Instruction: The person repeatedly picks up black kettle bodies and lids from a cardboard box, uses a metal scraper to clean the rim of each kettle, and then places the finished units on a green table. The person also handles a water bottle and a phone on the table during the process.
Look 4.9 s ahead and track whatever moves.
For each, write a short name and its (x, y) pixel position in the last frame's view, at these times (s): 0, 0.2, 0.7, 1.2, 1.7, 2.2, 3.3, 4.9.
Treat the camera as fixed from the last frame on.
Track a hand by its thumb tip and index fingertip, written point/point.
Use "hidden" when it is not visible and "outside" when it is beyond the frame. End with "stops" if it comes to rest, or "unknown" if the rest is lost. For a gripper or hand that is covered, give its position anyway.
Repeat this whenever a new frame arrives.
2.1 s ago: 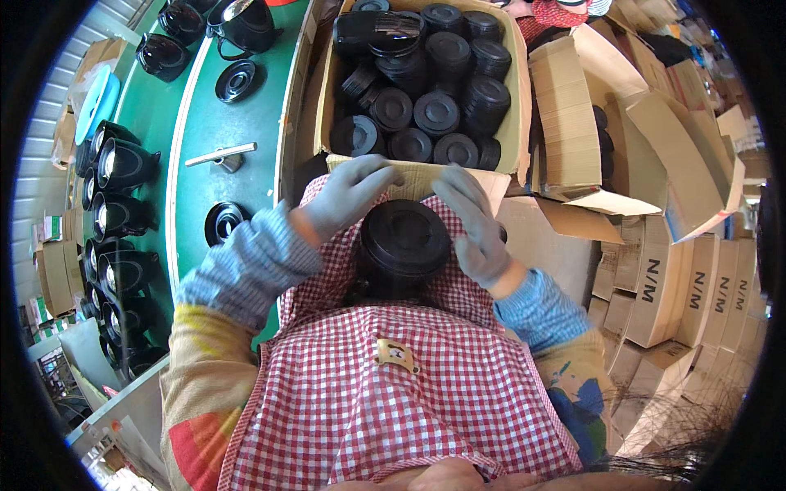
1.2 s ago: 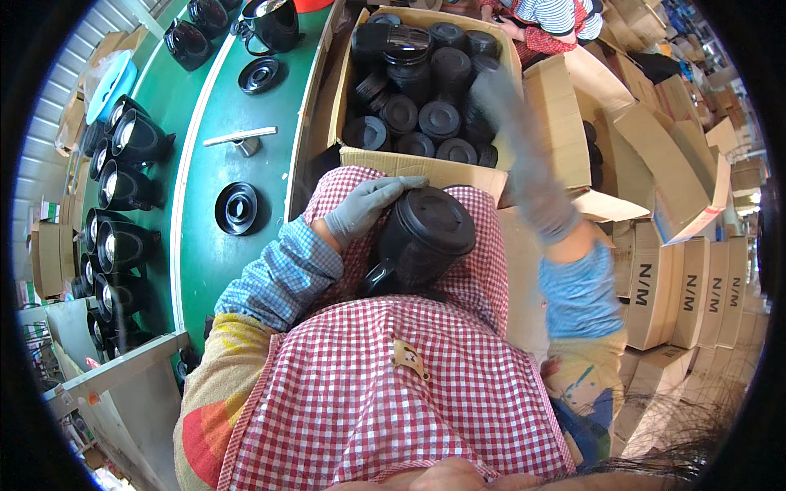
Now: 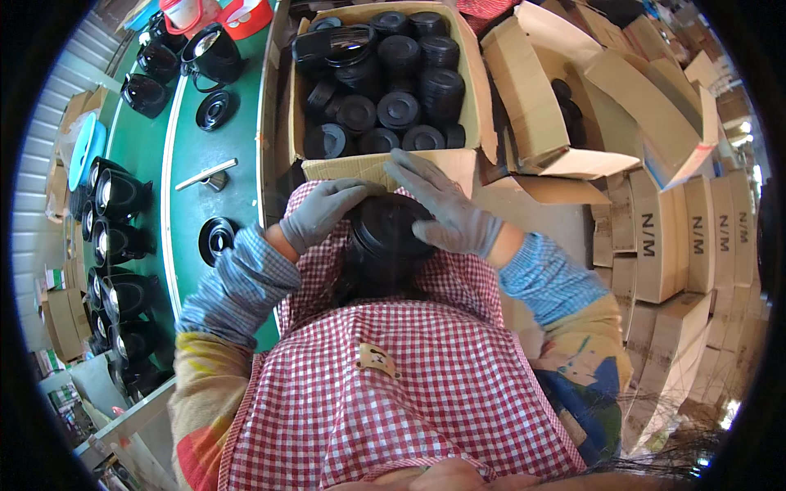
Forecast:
black kettle body: (383, 260) (380, 251) (375, 245) (364, 248) (378, 253) (383, 256) (386, 243) (289, 256)
round black base lid: (393, 226) (384, 225) (388, 232) (376, 232) (385, 215) (391, 217) (393, 170) hidden
left hand: (364, 201)/(379, 190) (396, 200)/(417, 197) (398, 206)/(415, 199) (406, 205)/(407, 209) (310, 153)/(326, 154) (353, 167)/(379, 174) (357, 173)/(372, 136) (245, 258)/(263, 232)
right hand: (412, 236)/(391, 167) (408, 259)/(366, 200) (407, 260)/(360, 222) (353, 266)/(326, 228) (482, 189)/(465, 161) (448, 210)/(413, 191) (434, 177)/(420, 166) (336, 302)/(320, 202)

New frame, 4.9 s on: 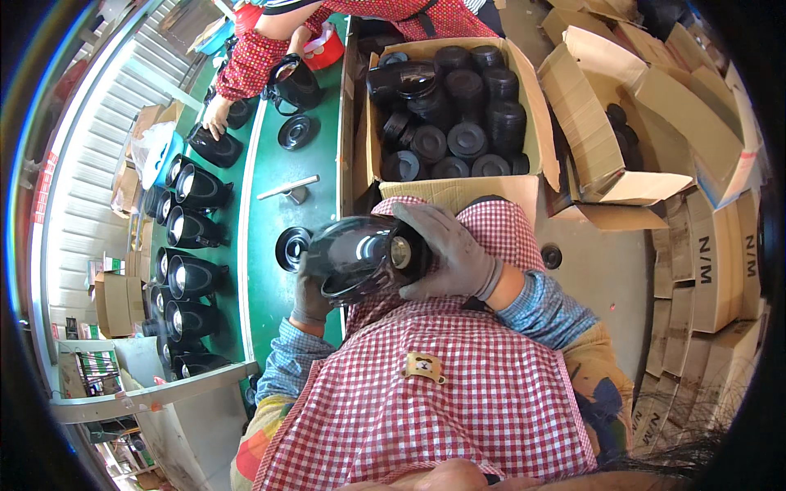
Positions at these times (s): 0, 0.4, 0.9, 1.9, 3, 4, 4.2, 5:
black kettle body: (364, 255) (363, 266) (366, 268) (366, 274) (451, 264) (439, 260) stops
round black base lid: hidden (463, 234) (463, 234) (463, 234) (534, 194) (453, 229) (454, 238) (455, 242)
left hand: (322, 256)/(340, 237) (331, 265)/(347, 246) (340, 264)/(351, 241) (297, 283)/(330, 265) (443, 275)/(458, 261) (430, 206)/(452, 217) (432, 217)/(452, 223) (437, 220)/(453, 223)
right hand: (403, 298)/(396, 204) (404, 305)/(394, 213) (406, 313)/(397, 213) (412, 317)/(395, 235) (553, 189)/(559, 167) (470, 231)/(459, 224) (468, 232)/(465, 236) (469, 237)/(469, 240)

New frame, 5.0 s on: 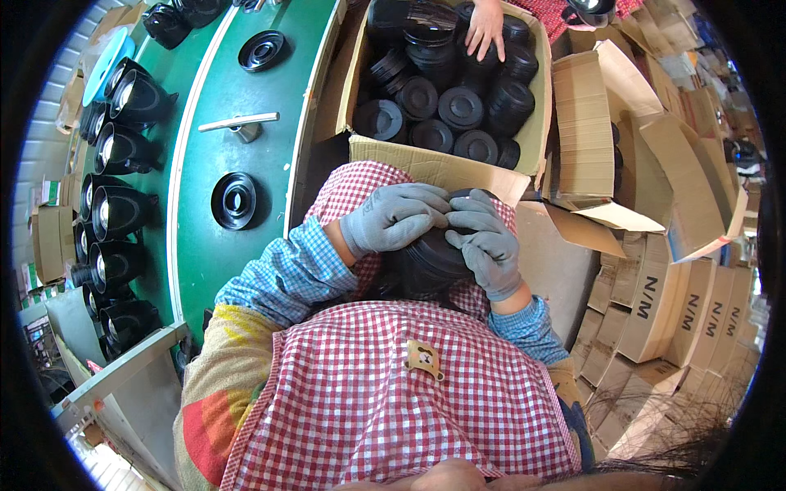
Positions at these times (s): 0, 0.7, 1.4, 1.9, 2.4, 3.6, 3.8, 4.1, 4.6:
round black base lid: (440, 245) (444, 241) (450, 237) (455, 242) (431, 241) (431, 236) (427, 238) (422, 241) (438, 227)
left hand: (427, 218)/(441, 222) (421, 218)/(431, 217) (439, 248)/(442, 165) (433, 244)/(437, 171) (428, 219)/(430, 170) (471, 218)/(476, 210) (476, 212)/(486, 204) (447, 224)/(460, 216) (215, 138)/(221, 121)
right hand: (458, 244)/(456, 248) (461, 232)/(447, 212) (452, 255)/(446, 211) (450, 265)/(448, 208) (432, 300)/(432, 231) (435, 265)/(414, 222) (389, 291)/(364, 239) (415, 269)/(388, 232) (482, 183)/(481, 145)

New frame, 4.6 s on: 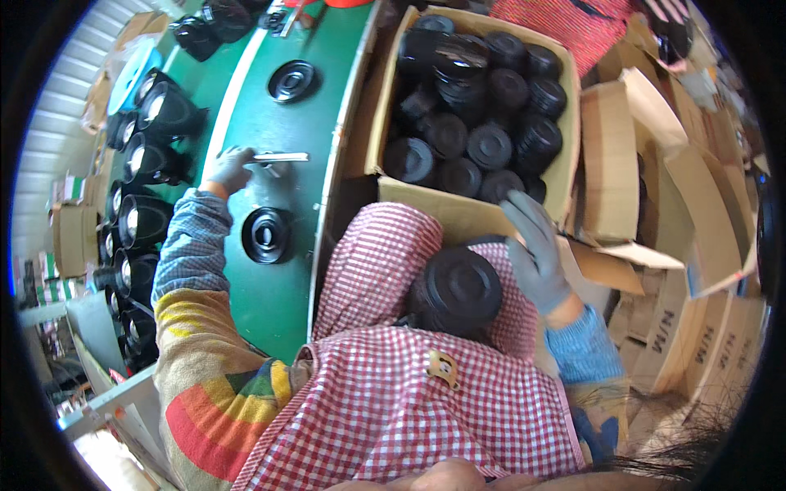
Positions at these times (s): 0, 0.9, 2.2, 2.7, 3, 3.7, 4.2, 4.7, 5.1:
black kettle body: (442, 309) (442, 309) (442, 309) (442, 309) (445, 298) (228, 159) (222, 56) (209, 40) (215, 44)
round black base lid: (463, 284) (468, 299) (443, 272) (470, 289) (460, 272) (262, 169) hidden hidden hidden
metal T-handle tool: (275, 161) (481, 272) (464, 256) (474, 272) (550, 205) (387, 175) (279, 164) stops
black kettle body: (171, 112) (171, 112) (171, 112) (171, 112) (171, 112) (171, 112) (171, 112) (171, 112) (176, 90)
left hand: (248, 166)/(255, 150) (455, 278)/(445, 267) (516, 336)/(514, 320) (429, 259)/(426, 285) (381, 301)/(401, 294) (229, 212)/(220, 193) (223, 61)/(227, 64) (217, 59)/(207, 52) (180, 98)/(178, 80)
right hand: (508, 243)/(510, 206) (497, 276)/(482, 247) (507, 219)/(451, 210) (484, 276)/(498, 265) (550, 218)/(537, 228) (408, 191)/(410, 180) (318, 181)/(315, 152) (464, 221)/(462, 212) (442, 226)/(439, 213)

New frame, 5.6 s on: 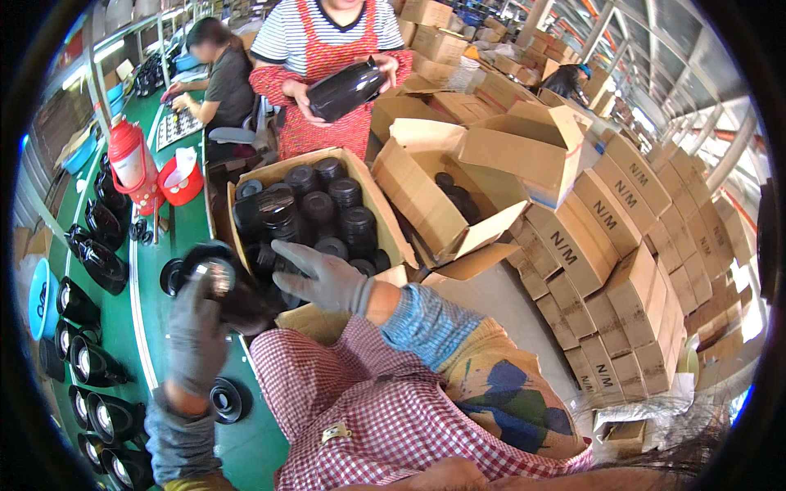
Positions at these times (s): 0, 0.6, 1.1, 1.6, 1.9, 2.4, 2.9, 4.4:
black kettle body: (227, 290) (365, 348) (360, 352) (358, 343) (360, 354) stops
round black base lid: (227, 400) (227, 400) (227, 400) (216, 416) (266, 324) (363, 334) stops
left hand: (217, 323)/(213, 293) (348, 383)/(318, 337) (356, 392)/(331, 355) (196, 419)/(190, 419) (246, 339)/(227, 317) (334, 320)/(354, 322) (345, 329)/(356, 326) (343, 344)/(343, 329)
right hand: (282, 281)/(282, 246) (368, 317)/(343, 310) (355, 334)/(338, 319) (359, 333)/(340, 315) (348, 265)/(322, 267) (380, 321)/(366, 326) (379, 323)/(367, 330) (365, 316)/(344, 302)

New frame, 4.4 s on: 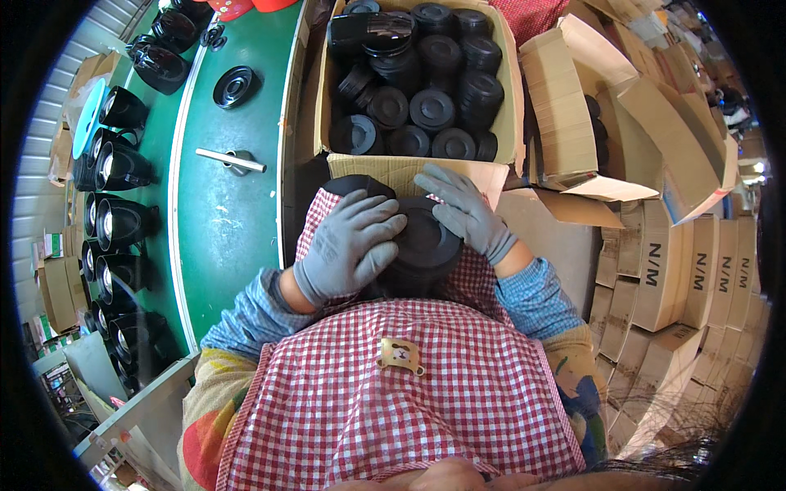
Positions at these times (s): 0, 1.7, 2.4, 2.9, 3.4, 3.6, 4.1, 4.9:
metal T-handle tool: (235, 161) (235, 161) (235, 161) (235, 161) (235, 161) (235, 161) (397, 184) (420, 212)
round black base lid: (420, 237) (412, 242) (414, 244) (413, 240) (410, 224) (410, 224) (410, 224) (410, 234)
left hand: (388, 238)/(400, 217) (448, 202)/(447, 189) (442, 205)/(453, 198) (445, 214)/(455, 205) (384, 150)/(389, 135) (218, 171)/(221, 145) (367, 194)/(372, 173) (407, 193)/(403, 192)
right hand: (437, 214)/(421, 182) (398, 283)/(363, 223) (414, 269)/(389, 232) (404, 285)/(371, 239) (420, 248)/(399, 178) (462, 180)/(458, 142) (428, 198)/(408, 159) (435, 220)/(420, 176)

